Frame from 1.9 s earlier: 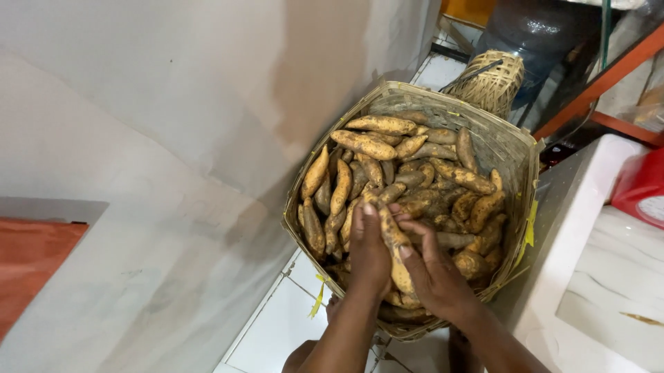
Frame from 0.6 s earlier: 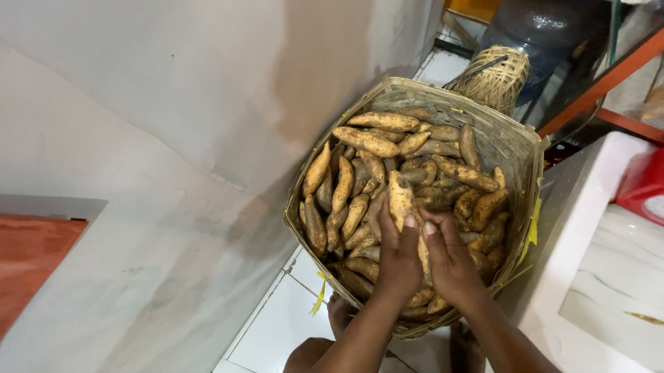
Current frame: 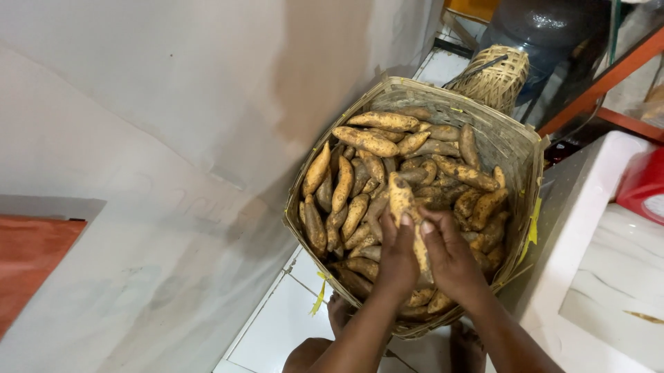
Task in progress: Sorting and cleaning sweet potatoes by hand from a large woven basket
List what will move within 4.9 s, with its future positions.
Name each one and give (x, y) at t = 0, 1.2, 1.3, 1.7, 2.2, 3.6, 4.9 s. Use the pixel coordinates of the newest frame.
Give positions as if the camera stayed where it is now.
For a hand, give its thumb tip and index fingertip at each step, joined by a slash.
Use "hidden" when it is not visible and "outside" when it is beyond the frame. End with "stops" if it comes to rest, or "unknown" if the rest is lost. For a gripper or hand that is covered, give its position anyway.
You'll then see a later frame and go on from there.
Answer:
long yellow sweet potato with dark spots: (410, 225) (416, 223) (412, 233) (397, 252) (402, 242) (425, 224) (442, 233)
left hand: (391, 213)/(397, 200) (422, 217)/(393, 194) (413, 211)/(394, 191) (361, 200)/(385, 195) (382, 202)/(379, 188) (406, 217)/(409, 197) (426, 228)/(441, 221)
right hand: (422, 229)/(414, 220) (436, 220)/(425, 213) (430, 228)/(420, 219) (408, 251)/(398, 239) (416, 241)/(409, 227) (433, 229)/(423, 220) (423, 229)/(425, 217)

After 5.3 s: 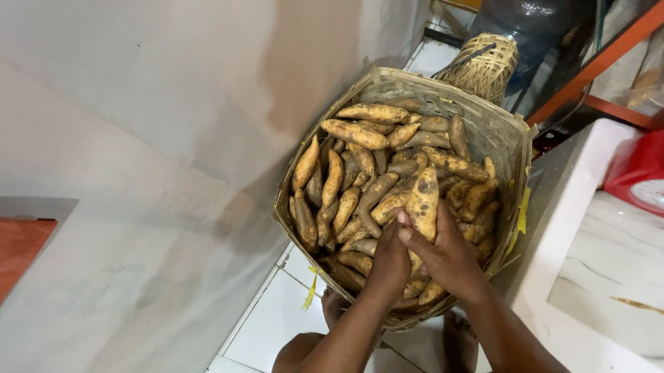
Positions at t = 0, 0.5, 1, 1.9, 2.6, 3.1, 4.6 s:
long yellow sweet potato with dark spots: (421, 216) (442, 253) (427, 220) (418, 211) (424, 218) (413, 211) (415, 217)
left hand: (403, 212)/(422, 228) (423, 229)/(455, 255) (414, 219)/(425, 219) (418, 224)/(408, 216) (429, 231)/(421, 221) (426, 233)/(400, 211) (394, 218)/(411, 219)
right hand: (413, 216)/(413, 198) (456, 200)/(425, 219) (448, 197)/(431, 197) (448, 199)/(444, 190) (440, 205)/(435, 184) (439, 200)/(436, 183) (405, 216)/(421, 196)

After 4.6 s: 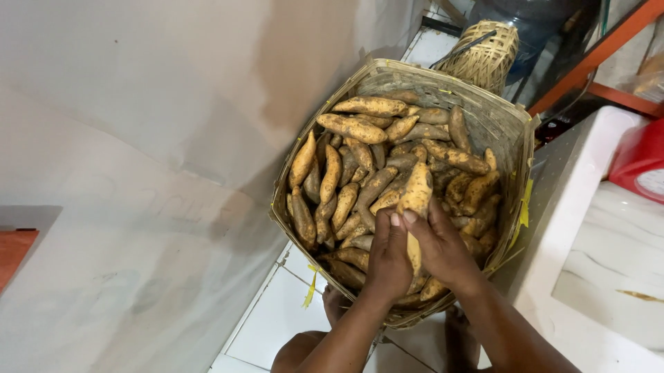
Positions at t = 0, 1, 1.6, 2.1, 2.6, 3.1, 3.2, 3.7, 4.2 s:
long yellow sweet potato with dark spots: (415, 213) (431, 232) (442, 244) (424, 214) (436, 236) (416, 221) (429, 235) (412, 210) (446, 224)
left hand: (393, 216)/(412, 215) (413, 218)/(432, 236) (418, 222)/(439, 228) (406, 207)/(425, 215) (410, 217)/(436, 239) (393, 204)/(411, 212) (407, 212)/(429, 227) (387, 208)/(419, 213) (429, 226)/(435, 239)
right hand: (405, 213)/(422, 192) (460, 192)/(424, 196) (459, 188)/(418, 199) (411, 209)/(425, 184) (435, 199)/(417, 203) (395, 229)/(419, 187) (418, 211)/(414, 202) (428, 202)/(421, 191) (469, 174)/(444, 194)

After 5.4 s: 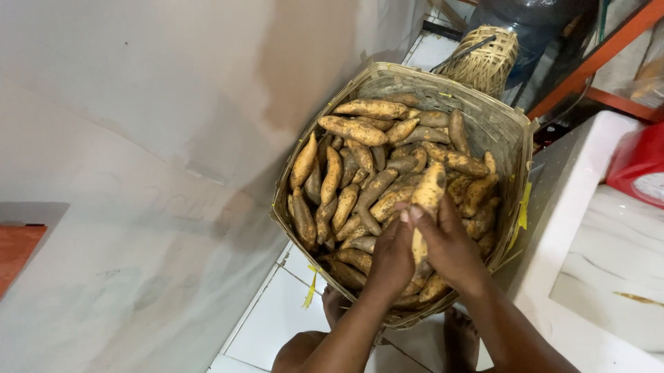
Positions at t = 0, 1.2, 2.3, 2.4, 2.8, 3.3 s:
long yellow sweet potato with dark spots: (426, 210) (397, 203) (432, 253) (432, 253) (430, 234) (421, 222)
left hand: (413, 212)/(433, 227) (368, 193)/(377, 204) (408, 220)/(431, 218) (411, 219)/(431, 226) (416, 216)/(432, 214) (395, 212)/(418, 217)
right hand: (417, 198)/(422, 186) (426, 224)/(420, 203) (449, 189)/(420, 175) (460, 184)/(416, 179) (443, 193)/(423, 197) (413, 205)/(413, 189)

